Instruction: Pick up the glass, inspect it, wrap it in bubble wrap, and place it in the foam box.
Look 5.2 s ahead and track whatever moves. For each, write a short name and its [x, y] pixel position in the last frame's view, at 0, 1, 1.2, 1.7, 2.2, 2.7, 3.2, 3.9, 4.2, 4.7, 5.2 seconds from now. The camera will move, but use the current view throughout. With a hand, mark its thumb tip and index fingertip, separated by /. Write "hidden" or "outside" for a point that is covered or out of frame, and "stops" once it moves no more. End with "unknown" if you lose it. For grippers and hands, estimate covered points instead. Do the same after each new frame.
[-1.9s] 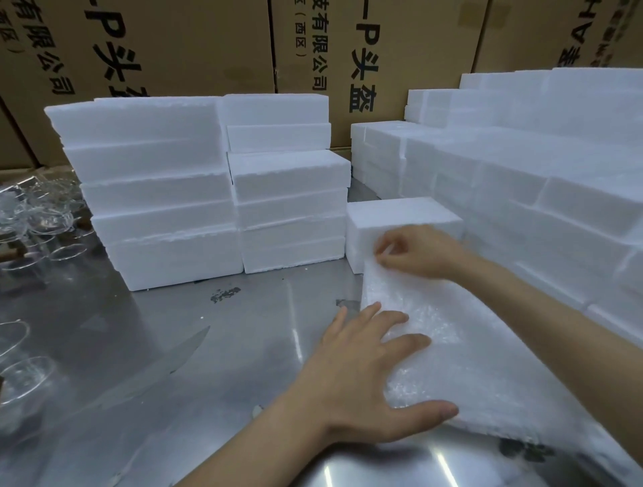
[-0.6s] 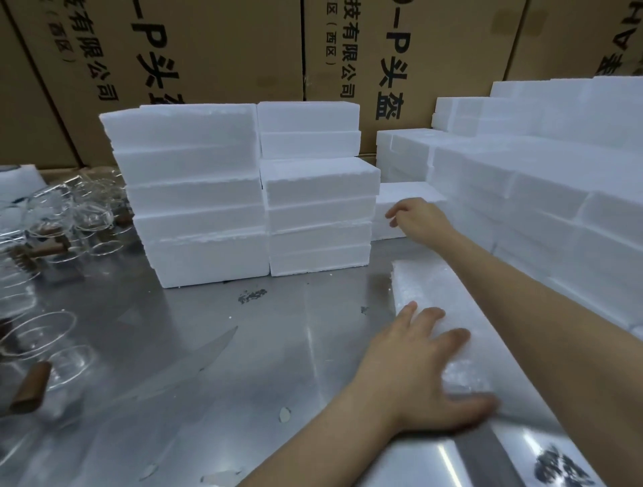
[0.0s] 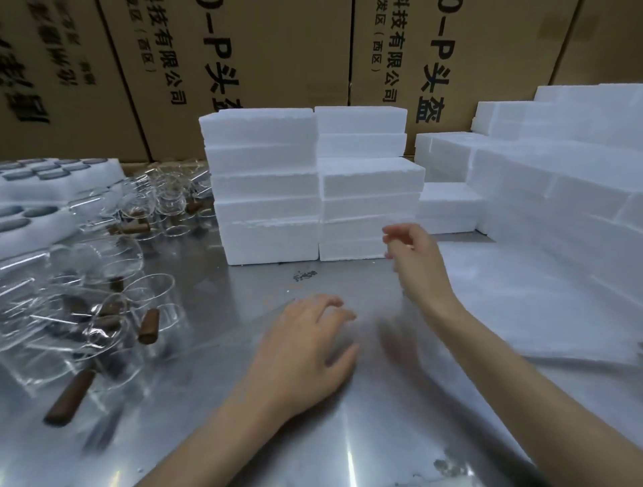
glass cup with wooden handle: hidden hidden [334, 286] [327, 291] [312, 296] [326, 291] [331, 291] [336, 300] [341, 298] [323, 300] [340, 300]
left hand: [356, 346]/[353, 315] [293, 290]/[320, 254] [316, 306]/[348, 281] [341, 318]/[310, 230] [354, 291]/[317, 280] [305, 251]/[333, 269] [354, 307]/[328, 269] [345, 305]/[309, 250] [359, 314]/[328, 257] [357, 297]/[329, 284] [313, 268]/[340, 266]
right hand: [392, 238]/[383, 225] [321, 312]/[327, 273] [308, 323]/[326, 251] [308, 313]/[330, 264] [298, 317]/[316, 267] [297, 311]/[324, 272] [299, 322]/[326, 278] [346, 261]/[310, 309] [349, 260]/[313, 288] [340, 266]/[307, 288] [347, 265]/[311, 289]

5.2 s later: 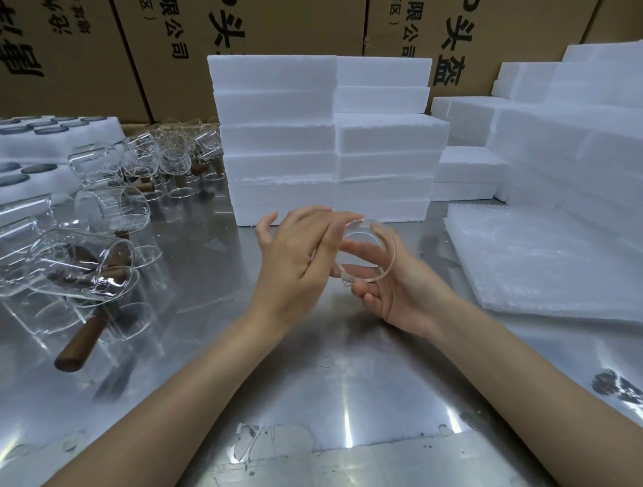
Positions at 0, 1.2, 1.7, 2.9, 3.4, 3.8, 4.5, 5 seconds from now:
glass cup with wooden handle: [362, 253] [347, 240] [330, 211] [342, 219] [366, 211] [360, 209] [348, 255] [352, 264]
left hand: [337, 213]/[365, 214] [378, 260]/[342, 215] [315, 209]/[347, 227] [344, 235]/[337, 230] [352, 252]/[345, 229] [367, 259]/[332, 195] [350, 286]/[334, 237] [351, 296]/[342, 253]
right hand: [367, 219]/[329, 244] [348, 227]/[356, 213] [379, 206]/[356, 209] [360, 228]/[337, 224] [363, 227]/[384, 202] [385, 209]/[345, 214] [394, 232]/[385, 227] [453, 225]/[447, 211]

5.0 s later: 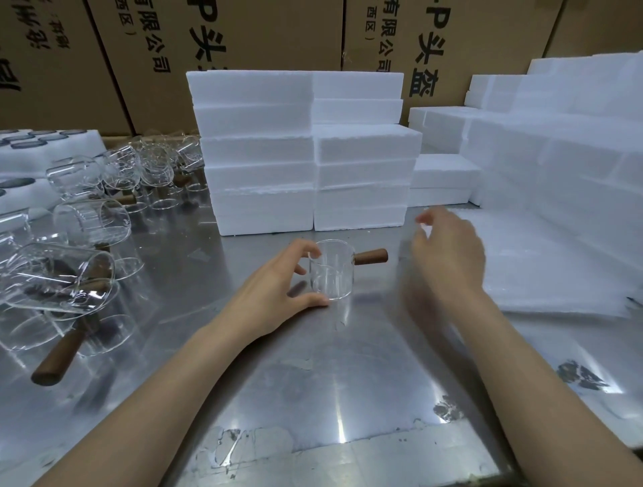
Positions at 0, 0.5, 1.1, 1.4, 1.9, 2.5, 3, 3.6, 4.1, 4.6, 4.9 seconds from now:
glass cup with wooden handle: [332, 269] [331, 272] [332, 271] [332, 271] [332, 271] [347, 264] [379, 225] [382, 219] [374, 221] [384, 210] [361, 199]
bubble wrap pouch: [532, 256] [531, 257] [522, 223] [351, 181] [274, 226] [271, 258] [287, 271] [293, 282] [286, 309] [287, 287] [289, 282]
left hand: [332, 300]/[321, 258] [338, 314]/[331, 248] [340, 289]/[327, 235] [309, 228]/[314, 214] [256, 216]/[244, 204] [222, 232]/[188, 191] [302, 294]/[320, 298] [268, 278]/[245, 253] [346, 282]/[327, 265] [330, 284]/[326, 302] [318, 262]/[323, 269]
right hand: [427, 229]/[422, 216] [463, 232]/[460, 236] [485, 195]/[484, 191] [375, 215]/[356, 234] [381, 215]/[380, 212] [376, 235]/[380, 253] [415, 218]/[411, 228] [408, 223]/[402, 228] [401, 223]/[398, 230] [409, 213]/[407, 221] [393, 197]/[388, 210]

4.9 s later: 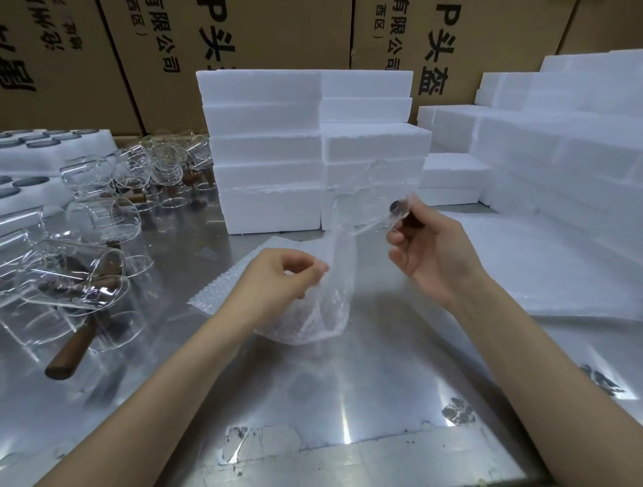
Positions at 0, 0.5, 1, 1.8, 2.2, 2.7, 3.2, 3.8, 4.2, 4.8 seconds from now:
glass cup with wooden handle: [370, 199] [328, 245] [321, 249] [332, 237] [345, 230] [336, 246] [327, 262] [283, 236] [318, 272] [327, 282]
bubble wrap pouch: [296, 281] [270, 207] [313, 204] [354, 249] [394, 251] [394, 259] [395, 267] [315, 196] [359, 229] [343, 254]
left hand: [325, 261]/[330, 268] [310, 222]/[324, 214] [326, 229]/[336, 217] [276, 209]/[304, 210] [299, 230]/[332, 248] unknown
right hand: [402, 196]/[397, 209] [348, 235]/[350, 234] [341, 236]/[343, 232] [358, 245]/[353, 250] [357, 239]/[358, 246] unknown

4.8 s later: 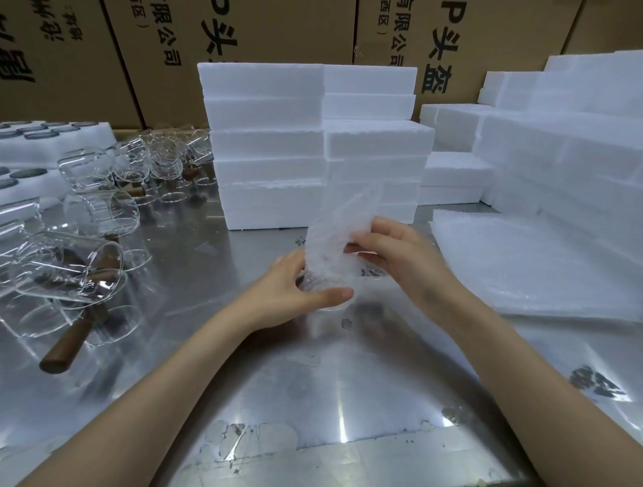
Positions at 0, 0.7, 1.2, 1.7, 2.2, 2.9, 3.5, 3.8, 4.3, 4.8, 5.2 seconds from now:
glass cup with wooden handle: [328, 279] [318, 276] [326, 277] [322, 278] [325, 278] [333, 272] [330, 271] [330, 271] [329, 273] [318, 268] [249, 212]
bubble wrap pouch: [344, 251] [318, 266] [328, 272] [324, 273] [327, 275] [336, 271] [338, 268] [338, 268] [338, 269] [327, 266] [255, 204]
white foam box lid: [380, 139] [380, 139] [380, 139] [380, 139] [380, 139] [380, 139] [375, 139] [375, 140] [398, 143] [414, 185] [353, 232]
white foam box base: [378, 170] [378, 170] [378, 170] [378, 170] [378, 170] [378, 170] [375, 169] [375, 168] [393, 170] [404, 221] [349, 266]
left hand: [353, 288]/[352, 250] [338, 266]/[325, 243] [352, 284]/[333, 277] [334, 283]/[321, 271] [317, 242]/[324, 243] [321, 277]/[323, 221] [303, 235]/[312, 224] [303, 235]/[314, 224] [323, 252]/[322, 227] [331, 291]/[321, 232] [260, 216]/[250, 189]
right hand: [351, 235]/[338, 240] [334, 258]/[333, 284] [341, 261]/[322, 263] [329, 274]/[336, 291] [311, 283]/[316, 242] [313, 281]/[315, 258] [420, 121]/[422, 151] [417, 126]/[423, 143] [440, 129]/[448, 148] [463, 177]/[468, 187] [399, 216]/[401, 231]

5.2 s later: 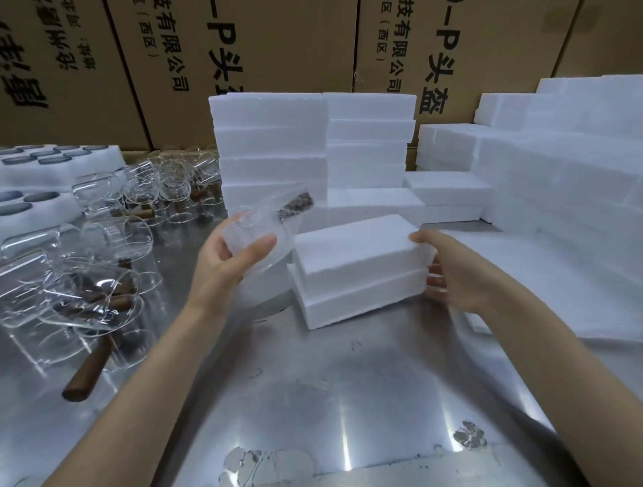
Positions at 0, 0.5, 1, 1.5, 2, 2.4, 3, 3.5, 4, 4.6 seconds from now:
glass cup with wooden handle: [261, 238] [286, 237] [318, 272] hidden hidden hidden hidden hidden hidden hidden
bubble wrap pouch: [267, 231] [293, 231] [326, 269] hidden hidden hidden hidden hidden hidden hidden
white foam box lid: [360, 253] [423, 183] [391, 208] [357, 245] [354, 254] [345, 255] [346, 263] [348, 265] [351, 263] [380, 224]
white foam box base: [362, 294] [351, 300] [351, 300] [351, 300] [353, 313] [349, 313] [347, 317] [352, 315] [362, 312] [392, 262]
left hand: [273, 242]/[262, 215] [310, 248]/[272, 211] [337, 286]/[305, 242] [337, 271]/[336, 251] [299, 239]/[296, 231] [286, 240]/[310, 242] [289, 250]/[307, 250] [291, 249]/[310, 253] [312, 251]/[316, 250] [346, 223]/[296, 221]
right hand: [404, 239]/[406, 252] [450, 230]/[429, 244] [436, 237]/[417, 247] [416, 240]/[395, 258] [418, 238]/[401, 255] [402, 243]/[397, 259] [401, 252]/[389, 257] [395, 255]/[389, 261] [404, 255]/[395, 257] [377, 241]/[363, 254]

